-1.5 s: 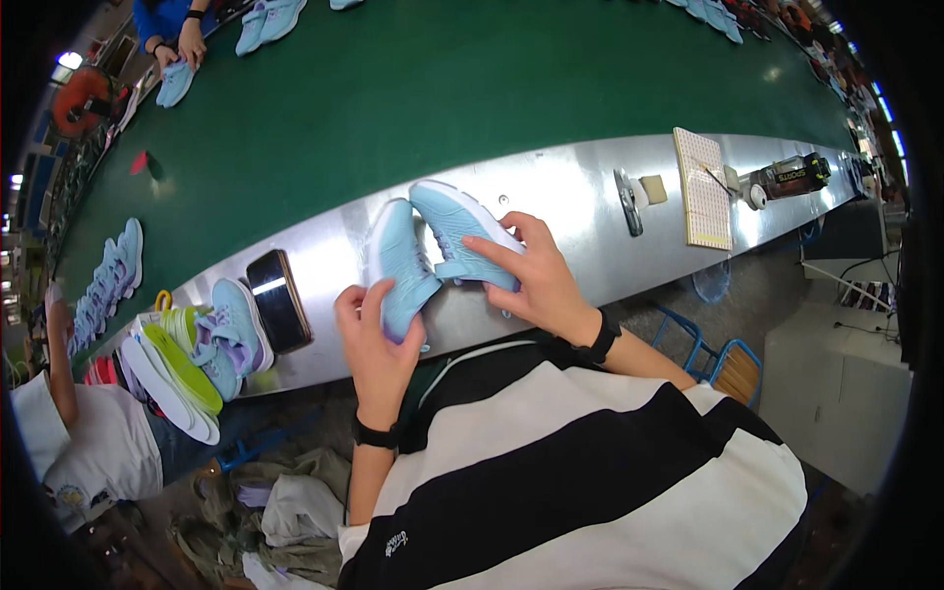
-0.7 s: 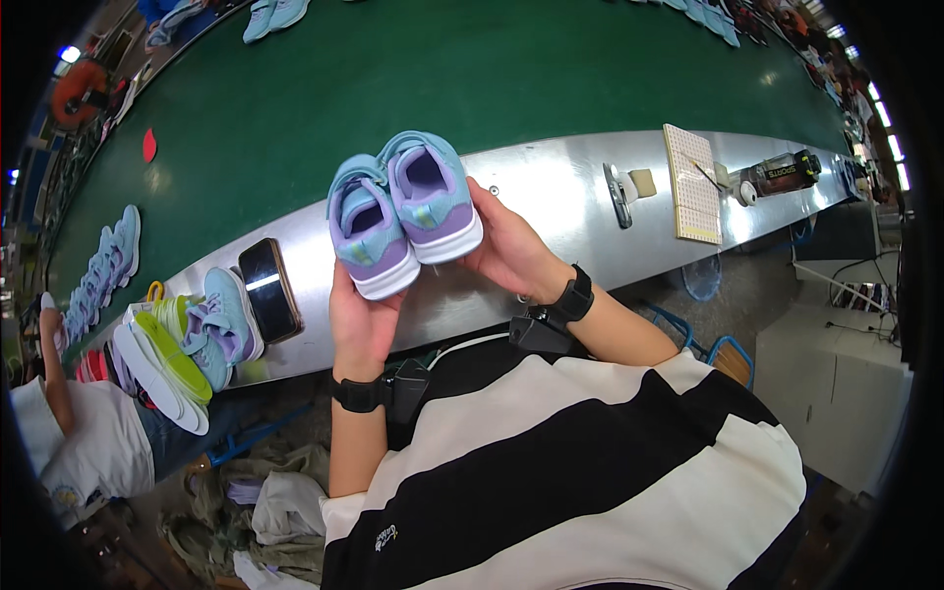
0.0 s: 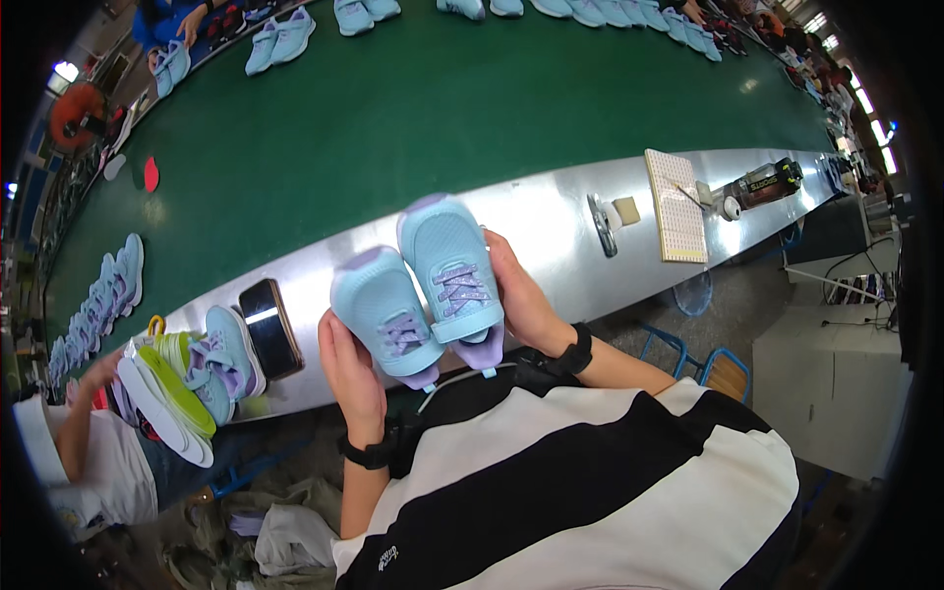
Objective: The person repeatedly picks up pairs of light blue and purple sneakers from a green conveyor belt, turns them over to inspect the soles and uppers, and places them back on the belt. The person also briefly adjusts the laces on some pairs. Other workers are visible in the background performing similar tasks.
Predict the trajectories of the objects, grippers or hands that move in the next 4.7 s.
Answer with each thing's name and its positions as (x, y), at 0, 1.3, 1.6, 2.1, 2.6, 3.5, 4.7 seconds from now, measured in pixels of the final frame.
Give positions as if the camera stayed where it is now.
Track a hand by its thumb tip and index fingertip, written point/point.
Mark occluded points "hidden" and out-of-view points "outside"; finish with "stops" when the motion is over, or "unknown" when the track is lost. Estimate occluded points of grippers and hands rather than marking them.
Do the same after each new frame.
light blue and purple sneaker: (383, 314) (407, 265) (413, 173) (463, 2) outside stops
light blue and purple sneaker: (451, 277) (454, 307) (436, 254) (429, 3) outside stops
left hand: (337, 326)/(342, 302) (357, 323)/(354, 303) (346, 331)/(351, 326) (343, 349)/(340, 343) (333, 343)/(331, 337) (314, 340)/(308, 331) (293, 308)/(284, 295)
right hand: (486, 252)/(459, 241) (433, 312)/(421, 304) (429, 206)/(431, 184) outside (367, 201)/(356, 179) (591, 215)/(589, 189) (630, 208)/(625, 184)

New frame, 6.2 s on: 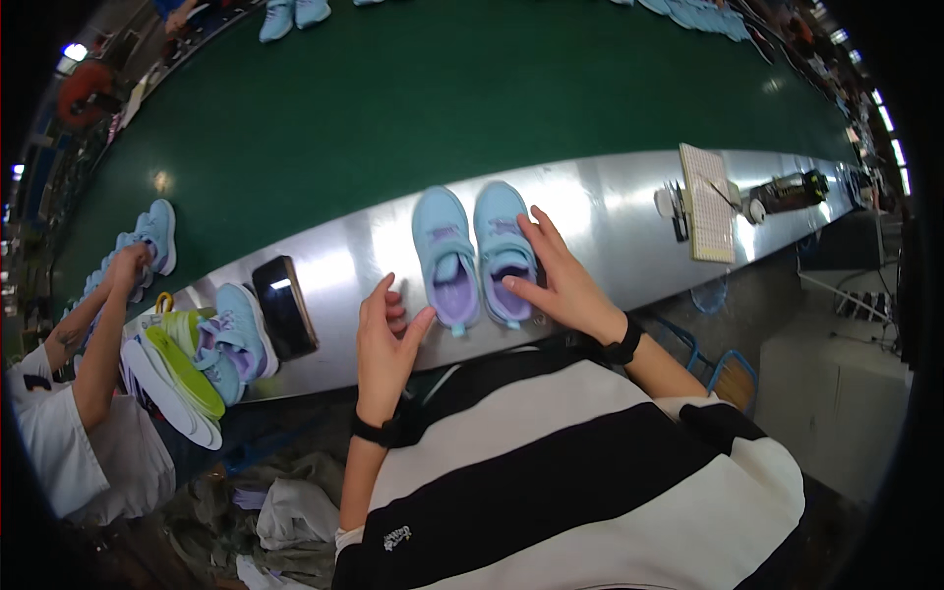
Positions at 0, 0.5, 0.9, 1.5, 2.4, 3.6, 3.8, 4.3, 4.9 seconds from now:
light blue and purple sneaker: (445, 257) (412, 260) (386, 259) (391, 271) (409, 263) (359, 220) (356, 223) (349, 116) (313, 75)
light blue and purple sneaker: (504, 251) (475, 239) (473, 220) (484, 239) (463, 247) (445, 233) (442, 239) (303, 137) (309, 75)
left hand: (431, 305)/(400, 271) (401, 298)/(401, 270) (393, 318)/(358, 282) (358, 284)/(378, 258) (399, 301)/(383, 274) (374, 328)/(363, 332) (372, 330)/(352, 334) (374, 329)/(348, 337) (251, 375)/(242, 349)
right hand: (506, 281)/(525, 214) (507, 267)/(486, 242) (508, 282)/(500, 214) (510, 224)/(482, 210) (493, 260)/(478, 230) (420, 227)/(394, 215) (417, 235)/(396, 223) (276, 89)/(295, 75) (325, 358)/(307, 327)

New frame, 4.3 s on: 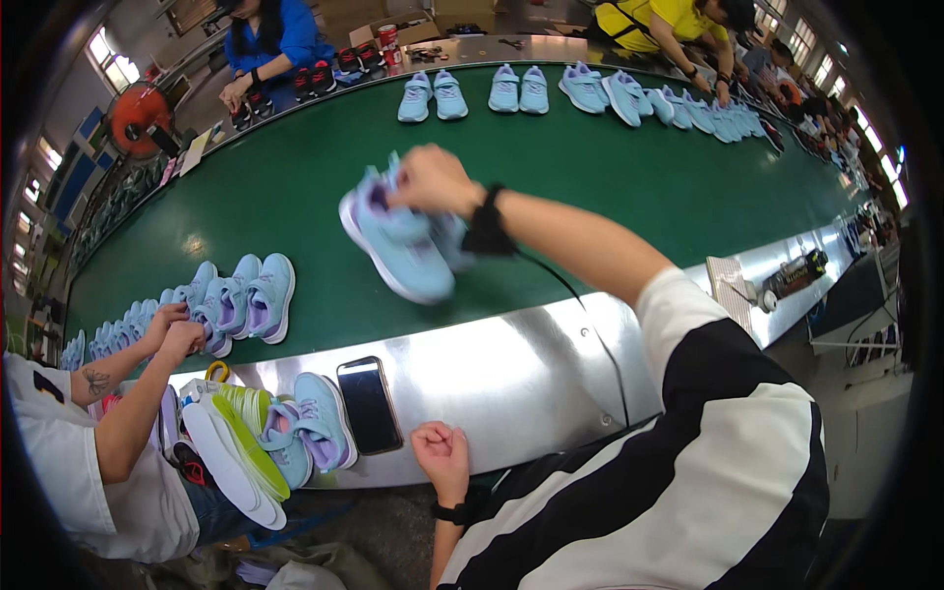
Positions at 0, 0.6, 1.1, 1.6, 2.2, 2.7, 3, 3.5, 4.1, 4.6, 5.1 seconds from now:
light blue and purple sneaker: (447, 233) (417, 187) (392, 150) stops
light blue and purple sneaker: (395, 243) (406, 185) (415, 139) stops
light blue and purple sneaker: (238, 295) (238, 295) (238, 295) (238, 295) (265, 283) (515, 375) (520, 394) (504, 382) (488, 400) (476, 362) (520, 381)
light blue and purple sneaker: (271, 298) (271, 298) (271, 298) (271, 298) (298, 290) (567, 361) (577, 372) (584, 355) (573, 373) (554, 345) (615, 346)
left hand: (458, 430)/(435, 436) (394, 461)/(388, 436) (466, 453)/(458, 411) (494, 413)/(466, 384) (300, 338)/(281, 320) (497, 427)/(477, 404) (509, 425)/(487, 400) (486, 413)/(469, 384) (469, 407)/(449, 385) (451, 381)/(476, 359) (510, 364)/(503, 347)
right hand: (391, 194)/(406, 184) (487, 444)/(473, 418) (533, 446)/(531, 423) (533, 377)/(538, 376) (586, 300)/(605, 241) (558, 391)/(565, 349) (579, 398)/(575, 367) (582, 383)/(569, 339) (571, 379)/(569, 334) (571, 319)/(524, 326) (621, 325)/(577, 336)

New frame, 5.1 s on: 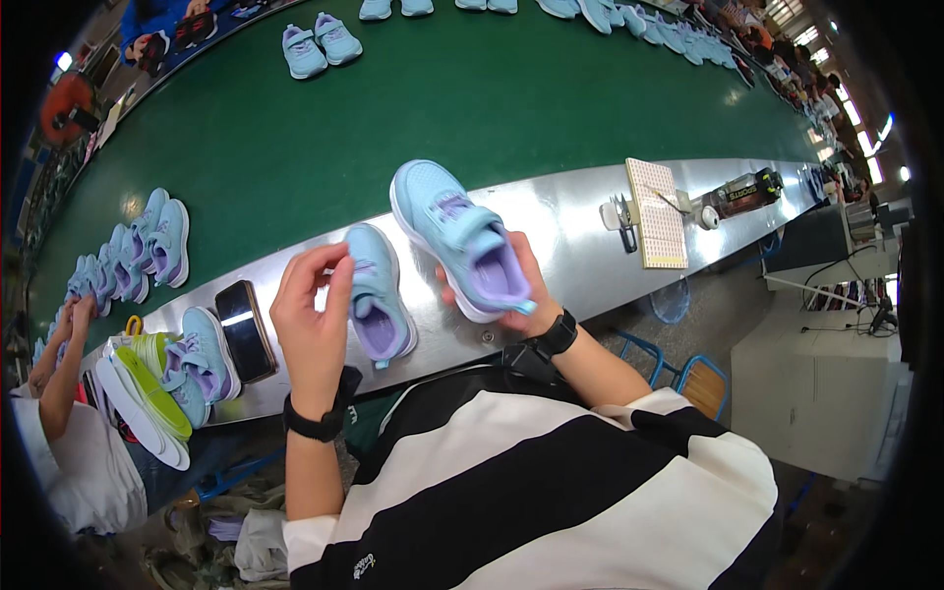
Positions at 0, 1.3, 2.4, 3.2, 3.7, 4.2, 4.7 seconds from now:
light blue and purple sneaker: (459, 240) (459, 333) (441, 340) (429, 359) (442, 360) (424, 380) (407, 393)
left hand: (344, 268)/(339, 250) (380, 299)/(372, 289) (368, 312)/(358, 296) (353, 347)/(347, 336) (330, 348)/(323, 339) (350, 368)/(339, 356) (340, 387)/(327, 377)
right hand: (497, 223)/(442, 236) (517, 311)/(467, 291) (509, 309)/(454, 300) (496, 331)/(451, 307) (507, 327)/(442, 327) (492, 347)/(435, 333) (481, 360)/(431, 340)

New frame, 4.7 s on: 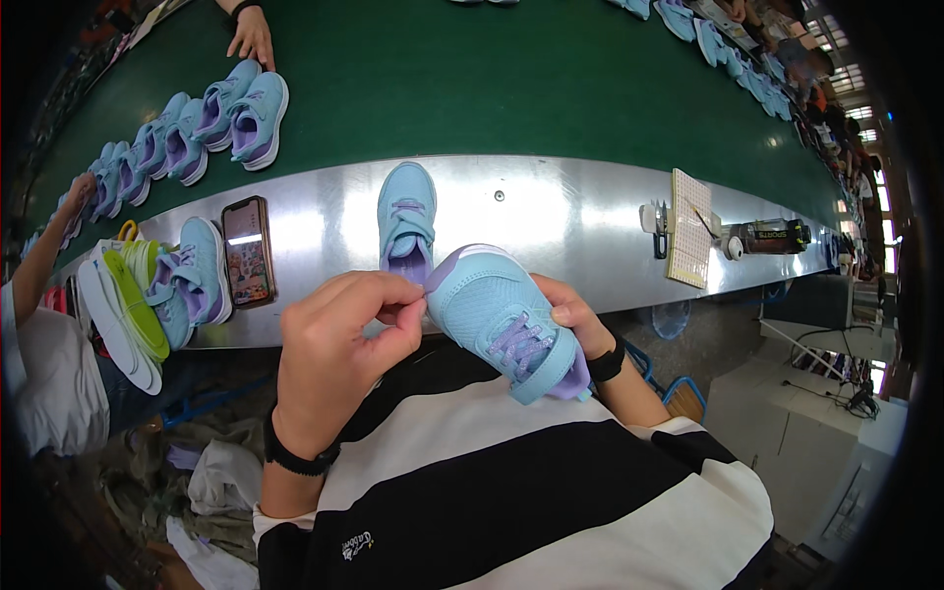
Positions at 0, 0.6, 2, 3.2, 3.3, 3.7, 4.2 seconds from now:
light blue and purple sneaker: (506, 322) (489, 312) (494, 323) (513, 326) (516, 328) (509, 335) (511, 334)
left hand: (410, 308)/(405, 293) (392, 291)/(386, 277) (395, 307)/(390, 295) (405, 309)/(401, 296) (416, 314)/(412, 297) (415, 316)/(407, 298) (422, 305)/(418, 301)
right hand: (551, 311)/(485, 286) (531, 301)/(468, 293) (541, 317)/(476, 292) (555, 322)/(490, 292) (555, 323)/(491, 291) (566, 335)/(500, 295) (560, 336)/(505, 299)

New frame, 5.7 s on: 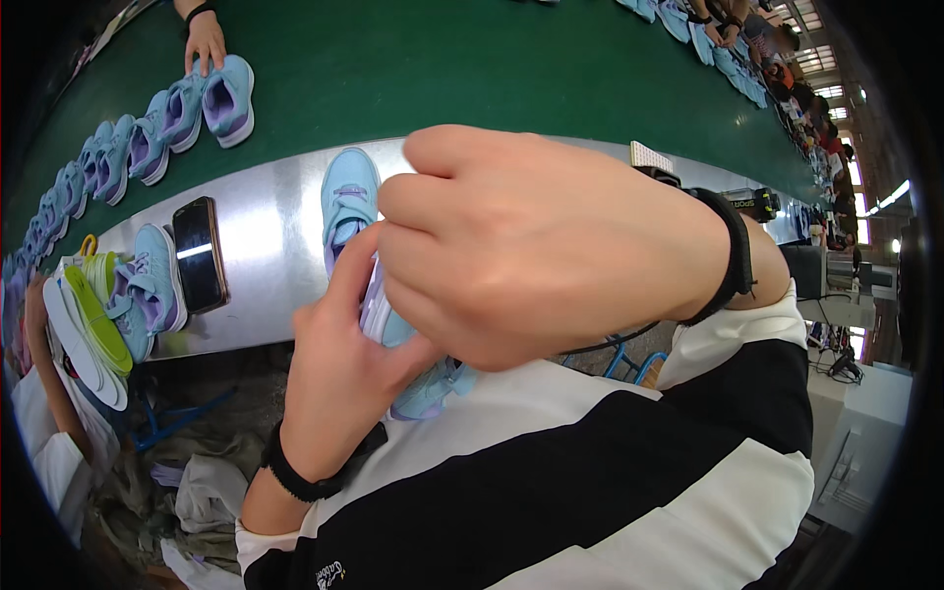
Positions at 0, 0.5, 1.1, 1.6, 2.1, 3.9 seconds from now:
light blue and purple sneaker: (350, 206) (350, 206) (350, 206) (350, 206) (350, 206) (270, 148)
light blue and purple sneaker: (413, 354) (408, 338) (390, 326) (403, 362) (382, 343) (282, 208)
left hand: (444, 327)/(393, 241) (437, 306)/(394, 258) (416, 328)/(380, 246) (420, 329)/(385, 285) (411, 322)/(377, 265) (254, 273)/(250, 264)
right hand: (486, 298)/(486, 269) (426, 269)/(397, 243) (414, 191)/(374, 184) (418, 292)/(436, 266) (385, 275)/(371, 258) (288, 182)/(296, 164)

